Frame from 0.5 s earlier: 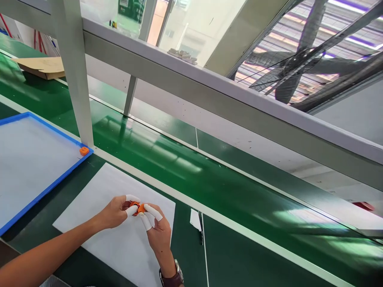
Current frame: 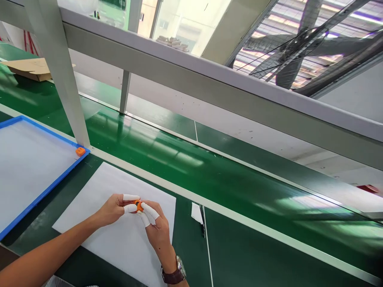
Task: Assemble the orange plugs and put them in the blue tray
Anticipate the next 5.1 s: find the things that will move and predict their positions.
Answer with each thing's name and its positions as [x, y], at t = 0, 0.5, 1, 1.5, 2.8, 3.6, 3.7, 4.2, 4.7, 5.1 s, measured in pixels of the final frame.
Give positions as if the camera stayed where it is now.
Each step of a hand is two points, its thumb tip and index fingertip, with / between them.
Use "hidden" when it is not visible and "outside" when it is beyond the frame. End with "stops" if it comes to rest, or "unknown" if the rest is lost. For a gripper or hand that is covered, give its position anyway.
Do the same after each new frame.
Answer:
orange plug: [139, 206] [138, 209] [138, 208] [130, 195] [74, 156] stops
left hand: [138, 206]/[144, 199] [138, 211]/[146, 203] [139, 206]/[144, 202] [134, 203]/[134, 189] [71, 172]/[65, 163] [67, 174]/[69, 167] [68, 176]/[69, 167] [27, 217]/[33, 206] [35, 212]/[37, 200] [132, 219]/[137, 218]
right hand: [143, 212]/[142, 203] [142, 210]/[140, 200] [151, 205]/[147, 196] [147, 207]/[143, 197] [146, 207]/[142, 198] [146, 209]/[141, 205] [146, 209]/[141, 206] [144, 209]/[141, 203] [144, 209]/[140, 201] [143, 214]/[137, 204]

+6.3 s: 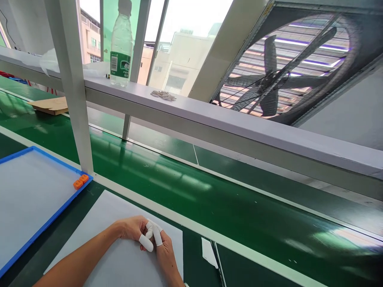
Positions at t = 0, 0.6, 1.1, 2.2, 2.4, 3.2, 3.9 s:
left hand: [151, 252]/[147, 243] [158, 245]/[154, 244] [157, 248]/[157, 243] [156, 247]/[155, 252] [156, 248]/[156, 250] [158, 245]/[157, 247] [158, 244]/[156, 248]

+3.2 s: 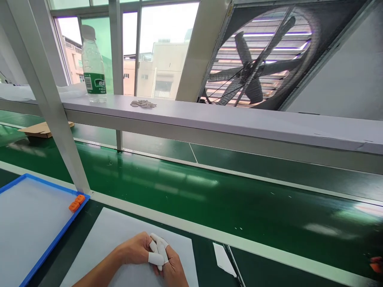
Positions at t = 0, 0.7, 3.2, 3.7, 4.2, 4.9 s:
orange plug: [377, 265] [377, 265] [377, 265] [287, 243] [204, 258] outside
left hand: [164, 264]/[164, 267] [164, 263]/[163, 269] [164, 259]/[160, 271] [166, 252]/[162, 267] [170, 263]/[169, 267] [153, 279]/[156, 279]
right hand: [157, 244]/[149, 235] [155, 247]/[150, 236] [244, 260]/[236, 247] [276, 232]/[283, 231] [190, 245]/[196, 233] [156, 278]/[153, 266]

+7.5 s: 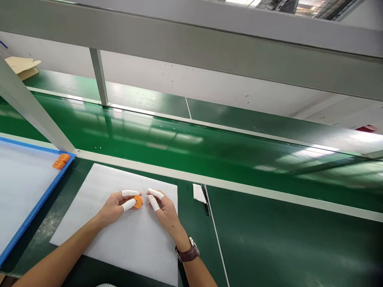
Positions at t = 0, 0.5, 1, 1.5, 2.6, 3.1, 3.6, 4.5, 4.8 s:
orange plug: [138, 203] [125, 195] [38, 179] [49, 174] stops
left hand: [137, 201]/[141, 194] [128, 201]/[129, 185] [45, 179]/[41, 173] [53, 178]/[46, 170] [149, 212]/[148, 213] [151, 214]/[149, 213] [148, 218]/[149, 210] [151, 215]/[151, 213] [152, 215]/[154, 213]
right hand: [150, 198]/[146, 190] [147, 200]/[143, 193] [147, 200]/[143, 193] [146, 200]/[142, 191] [143, 188]/[135, 185] [144, 188]/[137, 184] [144, 188]/[137, 186] stops

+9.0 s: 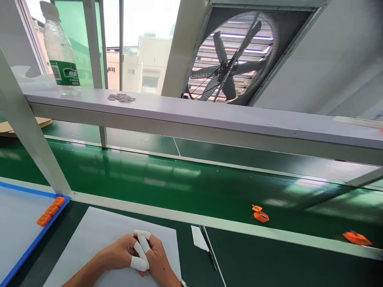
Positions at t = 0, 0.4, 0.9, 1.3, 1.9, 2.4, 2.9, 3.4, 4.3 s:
orange plug: [260, 214] [260, 214] [255, 221] [242, 212] [133, 266] [119, 263] [117, 257] [125, 251] [128, 245]
left hand: [147, 270]/[149, 269] [146, 262]/[144, 270] [146, 254]/[147, 263] [149, 252]/[150, 260] [141, 247]/[147, 237] [130, 254]/[135, 243] [131, 255]/[140, 247] [132, 260]/[138, 249] [131, 254]/[136, 239]
right hand: [140, 232]/[131, 233] [137, 233]/[132, 233] [236, 216]/[239, 212] [232, 204]/[236, 202] [138, 257]/[140, 226] [139, 256]/[136, 244] [135, 262]/[128, 250] [134, 260]/[133, 241] [143, 247]/[138, 239]

